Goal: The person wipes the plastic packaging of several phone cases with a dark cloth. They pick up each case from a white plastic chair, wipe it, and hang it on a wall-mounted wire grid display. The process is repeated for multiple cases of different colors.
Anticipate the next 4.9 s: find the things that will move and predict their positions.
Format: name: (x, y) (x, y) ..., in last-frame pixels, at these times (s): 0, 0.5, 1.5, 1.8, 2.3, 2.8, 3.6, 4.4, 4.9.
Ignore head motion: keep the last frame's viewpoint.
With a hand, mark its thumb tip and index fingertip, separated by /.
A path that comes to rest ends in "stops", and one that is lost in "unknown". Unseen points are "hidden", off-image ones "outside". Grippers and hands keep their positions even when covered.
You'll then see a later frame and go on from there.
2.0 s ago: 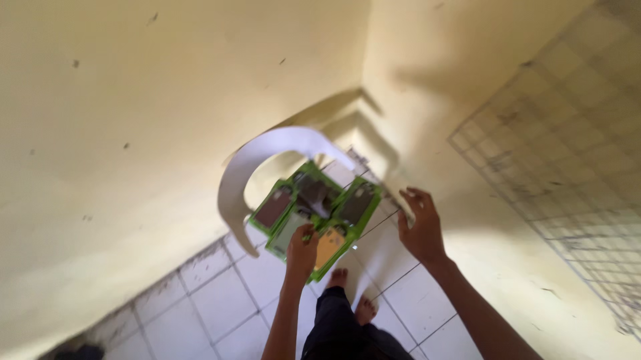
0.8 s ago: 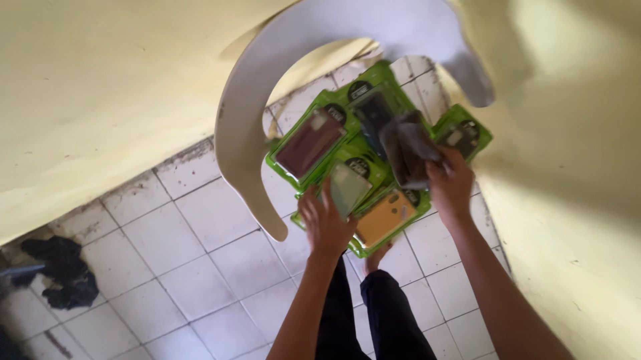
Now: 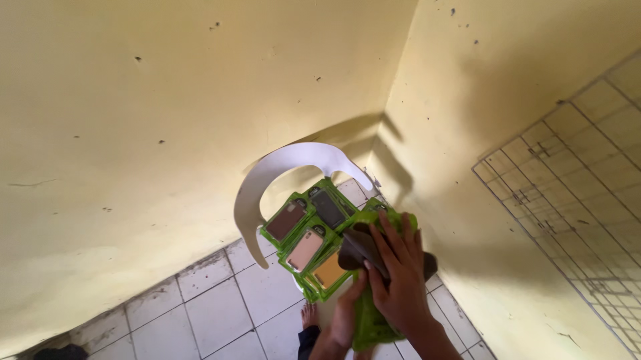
dark cloth: (376, 252) (405, 243) (399, 266) (401, 311) (429, 247) (417, 255) (424, 277) (297, 239) (308, 213)
packaged pale green phone case: (381, 280) (387, 269) (387, 248) (379, 248) (372, 257) (410, 274) (335, 249) (289, 292) (253, 244)
left hand: (359, 273)/(383, 267) (374, 283)/(388, 245) (345, 254)/(374, 231) (331, 239)/(370, 223) (359, 257)/(348, 234) (371, 252)/(396, 238) (317, 234)/(328, 220) (282, 265)/(290, 251) (248, 218)/(262, 212)
right hand: (370, 260)/(373, 226) (395, 249)/(388, 212) (384, 290)/(365, 257) (372, 347)/(369, 307) (441, 277)/(425, 253) (419, 284)/(411, 258) (430, 275)/(415, 249) (323, 251)/(285, 241) (323, 233)/(296, 222)

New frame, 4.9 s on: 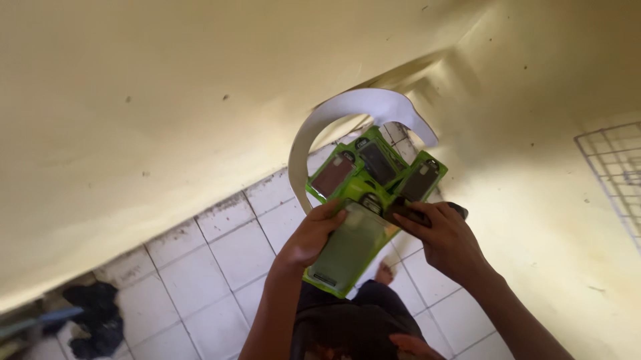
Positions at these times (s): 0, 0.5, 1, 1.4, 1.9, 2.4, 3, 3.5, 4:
dark cloth: (416, 212) (375, 195) (373, 200) (373, 200) hidden hidden hidden hidden hidden
packaged pale green phone case: (351, 240) (328, 220) (362, 244) (482, 289) outside outside outside outside outside
left hand: (344, 211)/(353, 200) (320, 193)/(327, 186) (360, 215)/(366, 212) (501, 264)/(507, 259) outside unknown
right hand: (427, 232)/(399, 219) (369, 199)/(380, 188) (409, 229)/(414, 222) (529, 314)/(550, 296) outside unknown

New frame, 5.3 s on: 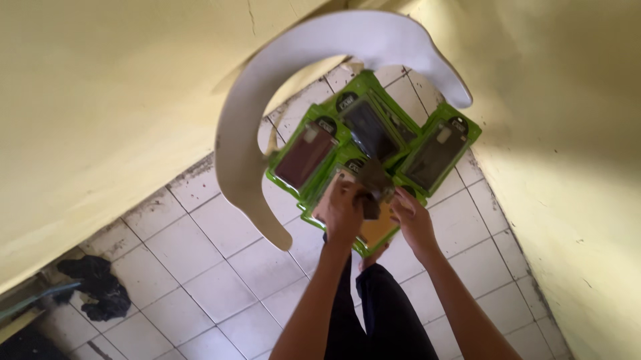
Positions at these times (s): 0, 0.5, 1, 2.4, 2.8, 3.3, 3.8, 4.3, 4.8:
dark cloth: (373, 185) (410, 203) (413, 226) hidden hidden outside outside outside hidden
packaged pink phone case: (335, 197) (335, 197) (344, 173) outside outside outside outside outside outside
left hand: (361, 199)/(363, 186) (364, 184)/(358, 169) (347, 194)/(338, 159) outside outside outside (298, 358)/(311, 283) outside outside/(387, 320)
right hand: (396, 202)/(398, 188) (420, 201)/(412, 200) (420, 220)/(411, 220) unknown

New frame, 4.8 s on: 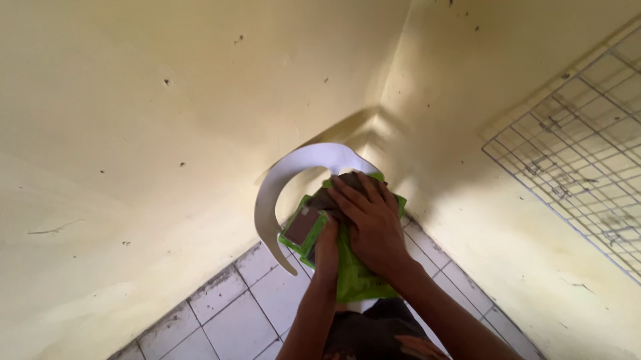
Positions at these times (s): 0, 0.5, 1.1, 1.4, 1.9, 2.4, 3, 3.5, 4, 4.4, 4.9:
dark cloth: (343, 195) (310, 262) (377, 220) (363, 244) (339, 229) hidden hidden hidden hidden hidden hidden
packaged pink phone case: (361, 240) (325, 217) (329, 231) (293, 256) (315, 282) (359, 259) (574, 170) outside outside outside outside
left hand: (328, 220)/(345, 205) (287, 200)/(316, 182) (314, 237)/(309, 226) (286, 252)/(283, 251) (308, 271)/(306, 275) (354, 243)/(353, 242) (620, 151)/(605, 112) outside outside outside outside
right hand: (349, 218)/(331, 191) (332, 275)/(311, 249) (365, 238)/(369, 226) (361, 252)/(366, 243) (334, 243)/(347, 232) (398, 243)/(392, 242) (577, 227)/(572, 218) outside outside outside outside

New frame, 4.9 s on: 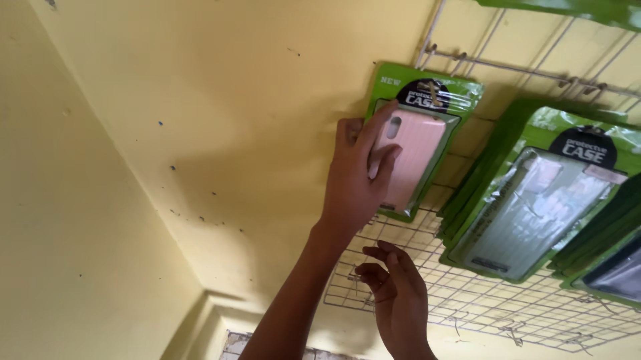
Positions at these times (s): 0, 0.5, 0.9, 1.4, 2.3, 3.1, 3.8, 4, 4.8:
packaged pink phone case: (414, 145) (414, 130) stops
left hand: (396, 149)/(394, 103) (305, 260)/(290, 235) outside outside outside outside outside outside outside
right hand: (396, 257)/(380, 244) (365, 284)/(344, 281) outside outside outside outside outside outside outside

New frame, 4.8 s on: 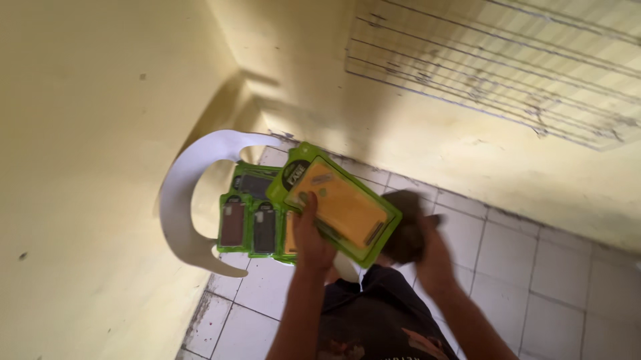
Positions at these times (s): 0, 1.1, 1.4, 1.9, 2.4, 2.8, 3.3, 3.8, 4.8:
dark cloth: (406, 228) (197, 203) (240, 193) (255, 210) (245, 197) hidden hidden hidden hidden
packaged orange phone case: (335, 205) (241, 241) (231, 254) (256, 244) (240, 224) (276, 167) (373, 3) outside outside
left hand: (311, 197)/(317, 182) (204, 228)/(217, 216) (188, 257)/(208, 243) (220, 257)/(231, 242) (219, 213)/(225, 216) (259, 148)/(262, 149) outside outside outside
right hand: (415, 224)/(417, 212) (230, 214)/(217, 214) (259, 198)/(249, 195) (271, 217)/(261, 208) (258, 195)/(258, 195) (280, 145)/(280, 139) (399, 10)/outside outside outside

